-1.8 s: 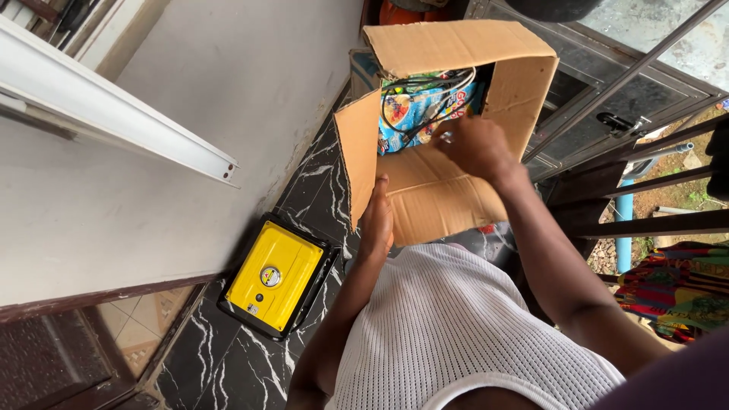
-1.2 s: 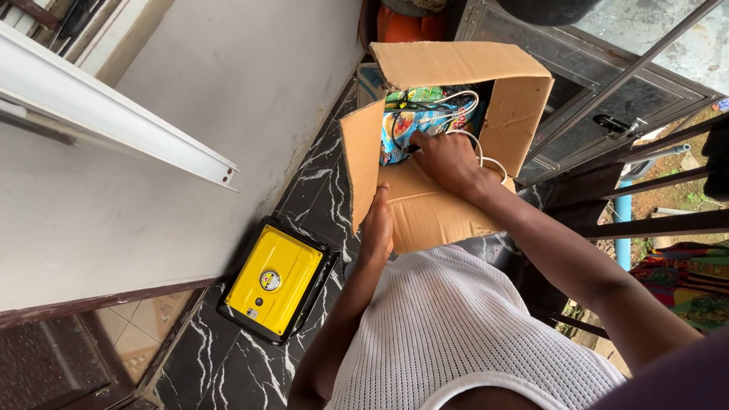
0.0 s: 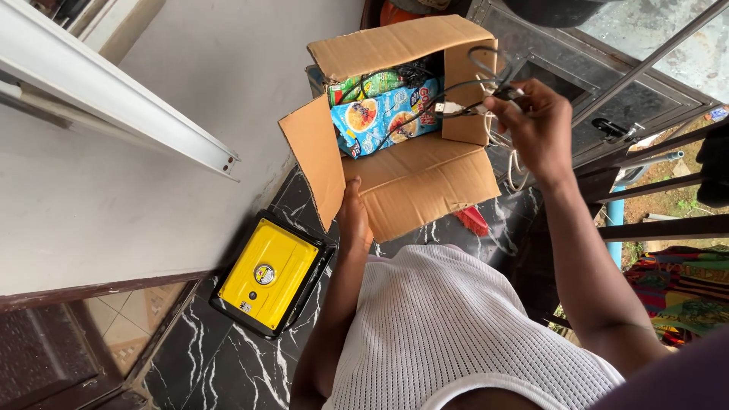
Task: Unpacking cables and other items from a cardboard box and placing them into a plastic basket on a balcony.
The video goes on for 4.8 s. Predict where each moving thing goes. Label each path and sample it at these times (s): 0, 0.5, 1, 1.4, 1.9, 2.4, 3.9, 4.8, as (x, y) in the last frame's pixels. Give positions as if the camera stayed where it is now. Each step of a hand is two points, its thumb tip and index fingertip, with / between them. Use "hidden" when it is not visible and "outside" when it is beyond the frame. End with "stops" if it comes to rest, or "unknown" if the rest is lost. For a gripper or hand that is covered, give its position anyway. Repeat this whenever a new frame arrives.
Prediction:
brown cardboard box: (396, 128) (406, 129) (397, 128) (411, 132) (414, 134) (415, 135) (427, 269) (396, 226)
white USB cable: (507, 142) (451, 119) (524, 156) (530, 153) (533, 155) (529, 157) (469, 256) hidden
left hand: (354, 180)/(353, 173) (363, 182)/(359, 174) (355, 183)/(359, 180) (356, 185)/(359, 178) (355, 190)/(357, 181) (347, 191)/(348, 182) (392, 296)/(392, 298) (384, 234)/(380, 237)
right hand: (489, 102)/(494, 101) (459, 138)/(463, 105) (502, 116)/(502, 97) (518, 98)/(520, 86) (519, 103)/(537, 88) (512, 108)/(519, 95) (468, 245)/(479, 243) (437, 238)/(435, 236)

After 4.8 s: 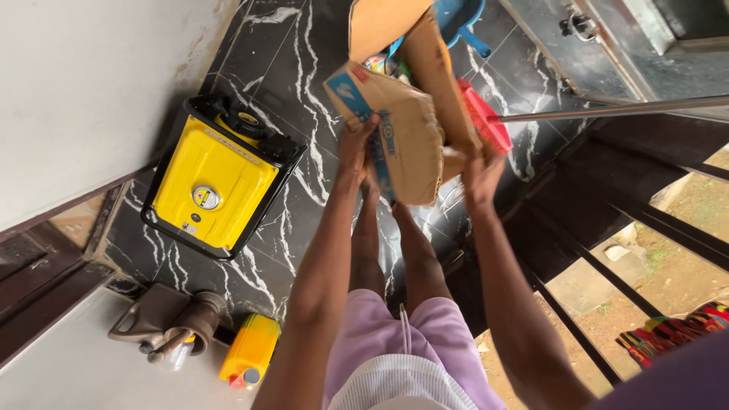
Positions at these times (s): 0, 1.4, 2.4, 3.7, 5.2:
brown cardboard box: (401, 108) (414, 91) (417, 91) (435, 88) (435, 88)
white USB cable: hidden (460, 69) (439, 56) (472, 162) hidden
left hand: (376, 122)/(369, 109) (393, 67)/(389, 71) (399, 71)/(391, 58) (475, 154)/(466, 151) unknown
right hand: (473, 142)/(469, 129) (429, 108)/(465, 69) (423, 97)/(439, 76) (480, 165)/(478, 155) (598, 134)/(601, 130)

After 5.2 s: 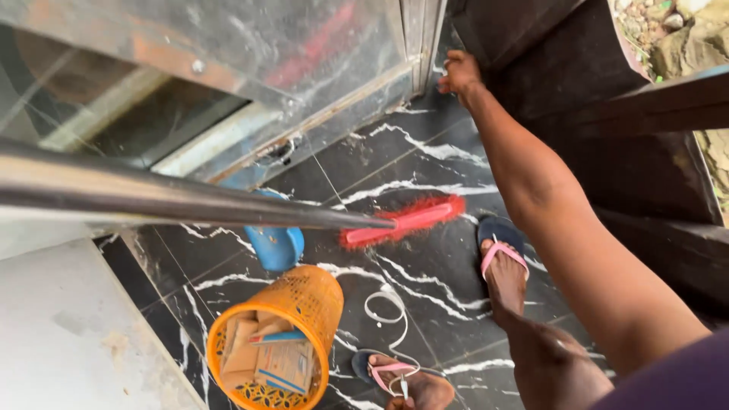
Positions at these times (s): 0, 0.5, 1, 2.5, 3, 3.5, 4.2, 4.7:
right hand: (449, 60)/(445, 54) (450, 54)/(444, 57) outside unknown

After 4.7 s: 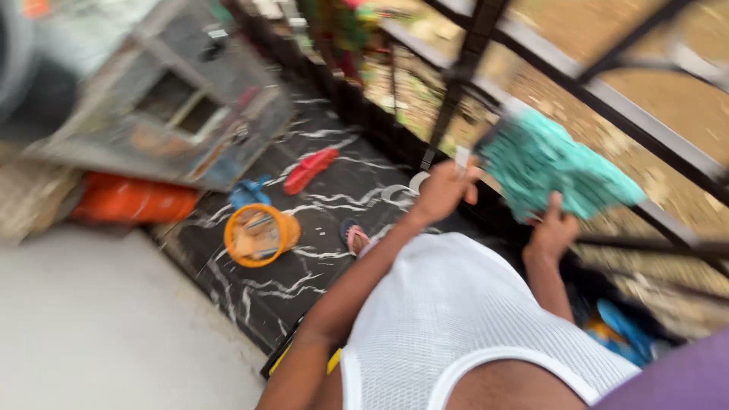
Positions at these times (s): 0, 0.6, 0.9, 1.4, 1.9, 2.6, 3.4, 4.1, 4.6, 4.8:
white USB cable: (421, 184) (486, 171) (494, 182) (445, 160) (465, 171) (462, 163) (507, 192) (452, 129) (511, 124) (502, 132)
black cable: hidden (507, 151) (515, 156) hidden hidden hidden (491, 170) (522, 131) (518, 122) (515, 125)
teal checked cloth: (552, 165) (534, 131) (518, 130) (509, 120) (502, 128) (512, 131) (532, 139) (519, 92) (518, 88) (521, 83)
left hand: (475, 170)/(479, 171) (511, 151)/(516, 156) (517, 155)/(518, 160) (503, 174)/(507, 164) (499, 190)/(502, 180) (502, 181)/(513, 168) (506, 144)/(519, 153) (514, 132)/(513, 126) stops
right hand: (554, 195)/(550, 197) (580, 171)/(559, 157) (542, 175)/(526, 164) (527, 161)/(518, 168) (521, 166)/(509, 175) (530, 171)/(520, 182) (562, 169)/(548, 175) (556, 131)/(535, 132) (564, 120)/(557, 124) (558, 119)/(546, 125)

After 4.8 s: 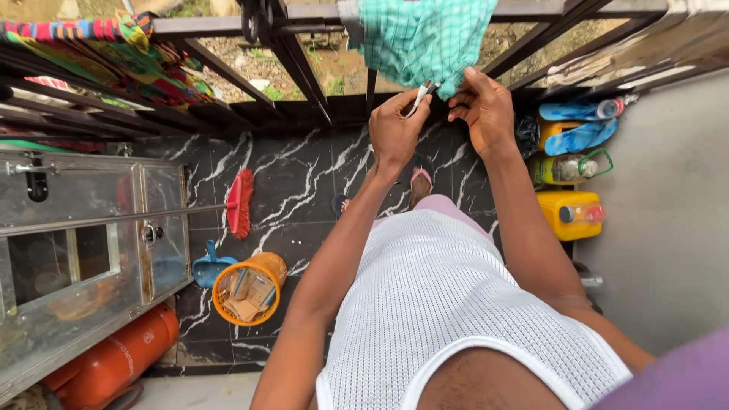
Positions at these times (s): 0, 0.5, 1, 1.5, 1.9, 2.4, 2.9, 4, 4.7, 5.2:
white USB cable: (419, 99) (412, 123) (429, 176) (410, 256) (398, 340) outside outside outside (209, 406) (277, 366)
black cable: (429, 89) (427, 127) (425, 169) (400, 241) (380, 320) outside outside outside (199, 392) (271, 367)
teal checked cloth: (424, 40) (413, 62) (573, 215) (573, 215) (573, 215) (573, 215) (573, 215) (573, 215) hidden hidden
left hand: (428, 96)/(423, 88) (427, 94)/(432, 85) (391, 77)/(419, 51) (391, 212)/(404, 160) (370, 332)/(377, 266) outside/(339, 390) outside outside outside/(303, 395) outside/(286, 395)
right hand: (470, 72)/(460, 80) (472, 85)/(463, 86) (432, 176)/(418, 171) (426, 233)/(412, 229) (412, 335)/(407, 332) outside outside outside (196, 409)/(202, 409) (261, 378)/(261, 382)

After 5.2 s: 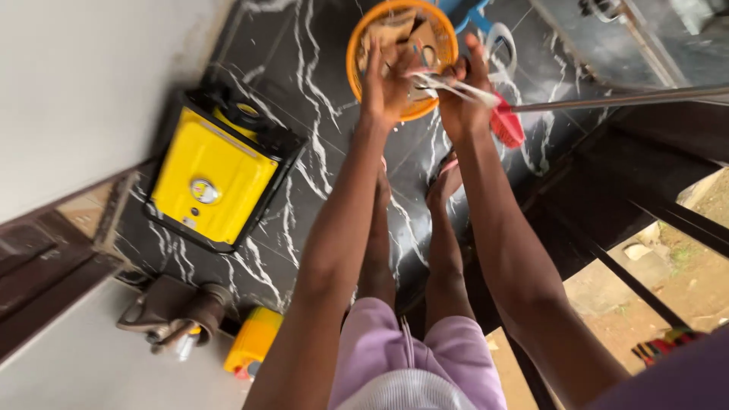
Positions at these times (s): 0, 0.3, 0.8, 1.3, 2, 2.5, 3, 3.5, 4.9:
brown cardboard box: (399, 48) (399, 48) (399, 48) (399, 48) (381, 99) (289, 67) (256, 75) stops
white USB cable: (473, 82) (433, 70) (424, 71) (410, 88) (385, 97) (292, 57) (254, 61) stops
black cable: (478, 71) (462, 50) (429, 64) (439, 78) (418, 90) (329, 52) (308, 65) stops
orange plastic basket: (402, 59) (402, 59) (402, 59) (409, 87) (387, 98) (287, 68) (257, 76) stops
red broom with metal handle: (506, 121) (506, 121) (506, 121) (506, 121) (506, 121) (494, 129) (472, 152) hidden outside
blue plastic dustpan: (461, 11) (461, 11) (461, 11) (461, 11) (461, 11) (461, 11) (461, 11) (437, 37) (195, 191)
left hand: (371, 49)/(399, 44) (422, 40)/(428, 39) (405, 109)/(386, 97) (397, 130)/(381, 137) (388, 150)/(385, 144) (316, 102)/(318, 98) (450, 108)/(451, 112) (466, 79)/(469, 87) (279, 129)/(280, 132)
right hand: (477, 57)/(466, 48) (445, 58)/(450, 49) (422, 88)/(440, 84) (437, 85)/(440, 82) (434, 110)/(447, 87) (576, 160)/(602, 149) (574, 214)/(577, 202) unknown

